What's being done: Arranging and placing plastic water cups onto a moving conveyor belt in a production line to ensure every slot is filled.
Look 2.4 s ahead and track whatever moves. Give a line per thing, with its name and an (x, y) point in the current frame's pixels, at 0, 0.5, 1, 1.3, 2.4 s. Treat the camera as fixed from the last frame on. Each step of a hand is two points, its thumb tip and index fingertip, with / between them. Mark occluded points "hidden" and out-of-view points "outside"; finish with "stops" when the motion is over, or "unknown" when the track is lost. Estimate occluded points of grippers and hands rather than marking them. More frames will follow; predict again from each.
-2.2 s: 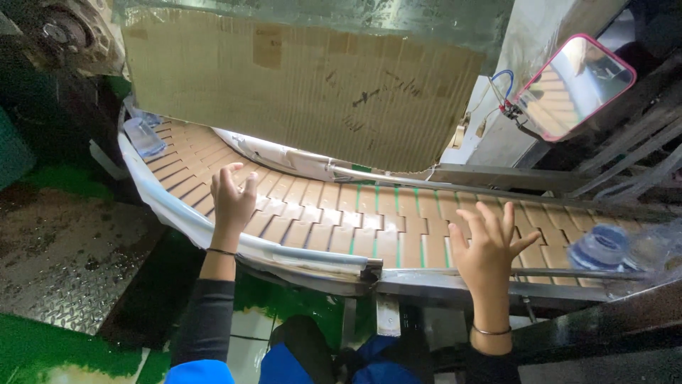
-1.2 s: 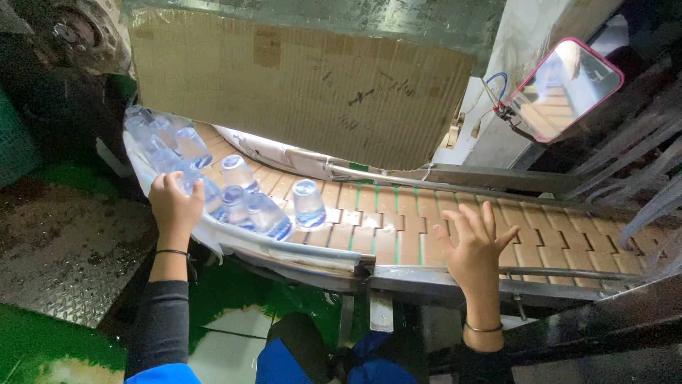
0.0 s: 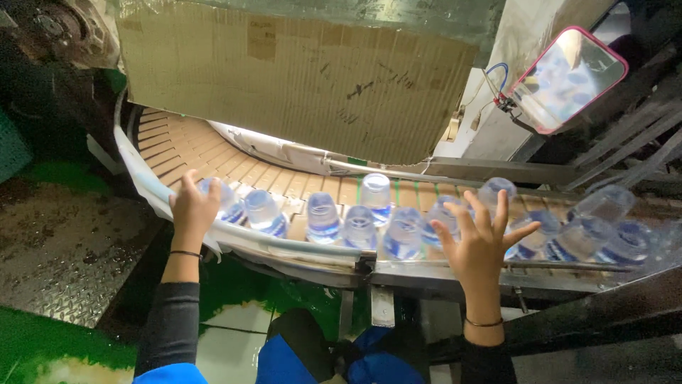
left hand: (217, 180)/(198, 173) (248, 166)/(240, 161) (247, 175)/(240, 171) (238, 171)/(231, 168) (215, 180)/(222, 184)
right hand: (437, 219)/(449, 208) (417, 235)/(444, 207) (438, 222)/(450, 210) (431, 224)/(441, 212) (427, 225)/(438, 210)

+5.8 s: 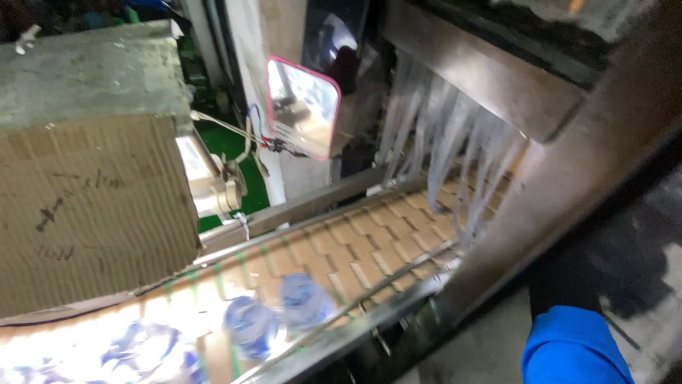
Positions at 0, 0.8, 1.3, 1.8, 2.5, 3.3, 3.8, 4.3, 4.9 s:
right hand: (536, 188)/(552, 172) (493, 369)/(505, 347) (244, 341)/(243, 305) (294, 287)/(297, 263) (285, 306)/(290, 287) (290, 298)/(300, 265) (298, 290)/(311, 265) (288, 296)/(294, 274) (296, 285)/(306, 256)

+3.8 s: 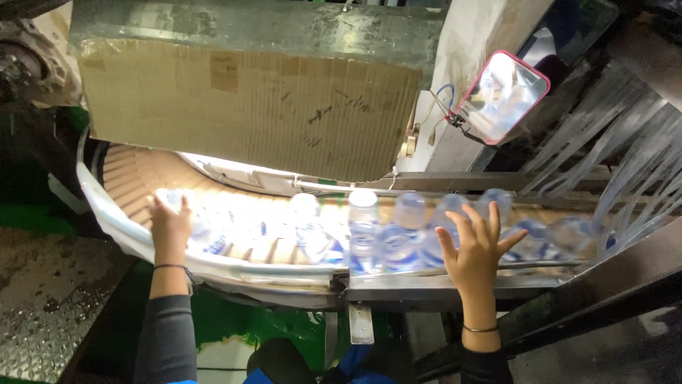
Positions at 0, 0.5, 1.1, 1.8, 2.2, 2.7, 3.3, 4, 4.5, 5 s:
clear plastic water cup: hidden hidden hidden (221, 242) (349, 246) hidden hidden hidden hidden hidden
clear plastic water cup: hidden hidden hidden hidden hidden hidden (276, 229) (378, 226) (299, 237) (448, 244)
left hand: (192, 196)/(163, 196) (242, 211)/(238, 205) (234, 213)/(222, 209) (234, 238)/(217, 254) (316, 246)/(321, 234) (290, 267)/(287, 249) (293, 248)/(264, 237) (401, 242)/(379, 201) (319, 238)/(293, 207) (191, 210)/(156, 194)
right hand: (438, 230)/(450, 218) (430, 231)/(441, 216) (432, 229)/(445, 211) (426, 239)/(437, 221) (417, 243)/(430, 222) (427, 234)/(428, 222) (478, 281)/(484, 264) (460, 275)/(464, 255) (421, 240)/(434, 223) (439, 234)/(456, 211)

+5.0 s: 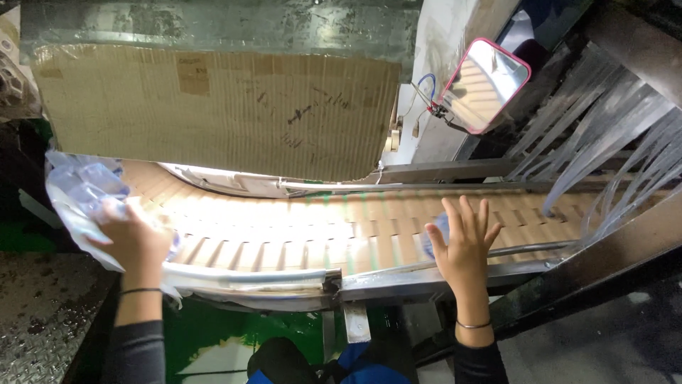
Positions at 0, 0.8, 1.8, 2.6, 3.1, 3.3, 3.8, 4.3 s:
left hand: (171, 221)/(131, 207) (209, 223)/(196, 209) (254, 229)/(243, 224) (249, 276)/(248, 282) (248, 276)/(249, 280) (248, 277)/(249, 281) (210, 256)/(194, 249) (143, 257)/(137, 250)
right hand: (428, 229)/(444, 203) (437, 226)/(452, 207) (443, 227)/(455, 212) (387, 257)/(402, 267) (385, 257)/(397, 265) (384, 257)/(395, 263) (386, 256)/(396, 260) (389, 257)/(402, 272)

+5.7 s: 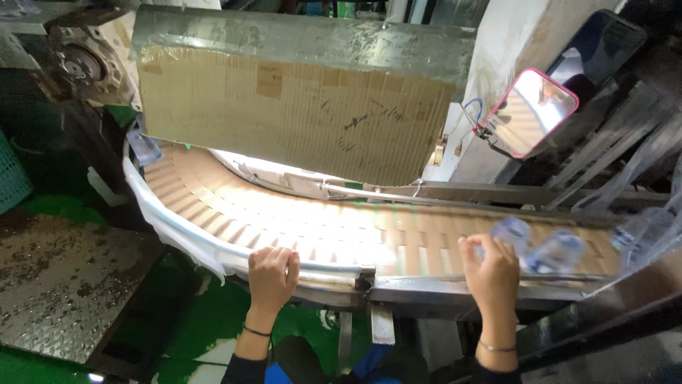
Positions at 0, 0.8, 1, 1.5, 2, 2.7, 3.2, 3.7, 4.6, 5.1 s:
clear plastic water cup: hidden hidden hidden hidden (202, 203) (271, 198) (330, 237) (330, 237) hidden hidden
clear plastic water cup: hidden hidden hidden hidden hidden hidden (506, 229) (498, 217) hidden hidden
left hand: (295, 254)/(292, 266) (232, 220)/(216, 213) (263, 229)/(256, 218) (226, 215)/(208, 204) (236, 210)/(213, 211) (280, 209)/(264, 185) (267, 227)/(251, 209) (229, 215)/(217, 205) (222, 211)/(205, 201) (181, 202)/(168, 194)
right hand: (459, 242)/(465, 247) (455, 253)/(465, 276) (455, 253)/(464, 277) (455, 253)/(464, 276) (461, 254)/(467, 278) (433, 255)/(441, 253) (484, 241)/(505, 217) (474, 233)/(481, 224) (441, 251)/(454, 235) (466, 240)/(477, 232)

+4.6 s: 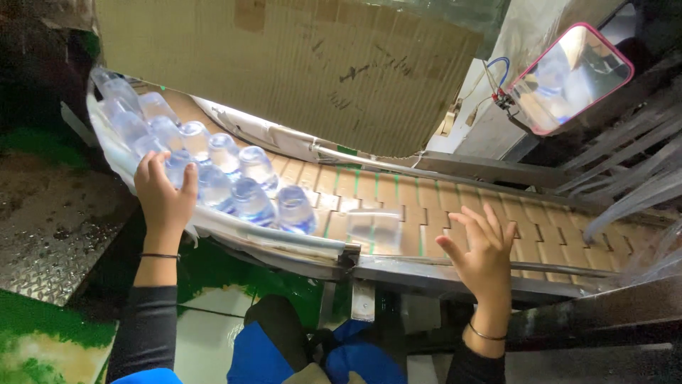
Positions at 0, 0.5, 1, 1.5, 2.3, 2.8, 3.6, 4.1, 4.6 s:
clear plastic water cup: hidden hidden hidden hidden hidden hidden (149, 152) (165, 160) (275, 187)
left hand: (194, 169)/(173, 156) (151, 153)/(134, 143) (212, 153)/(202, 152) (227, 153)/(222, 151) (234, 156)/(223, 149) (174, 146)/(152, 147) (173, 153)/(149, 143) (174, 161)/(139, 144) (280, 178)/(245, 135)
right hand: (436, 236)/(453, 217) (466, 225)/(479, 217) (474, 223)/(483, 217) (422, 239)/(452, 204) (426, 225)/(433, 212) (428, 224)/(435, 214) (469, 211)/(476, 201) (469, 211)/(468, 207) (449, 215)/(468, 206)

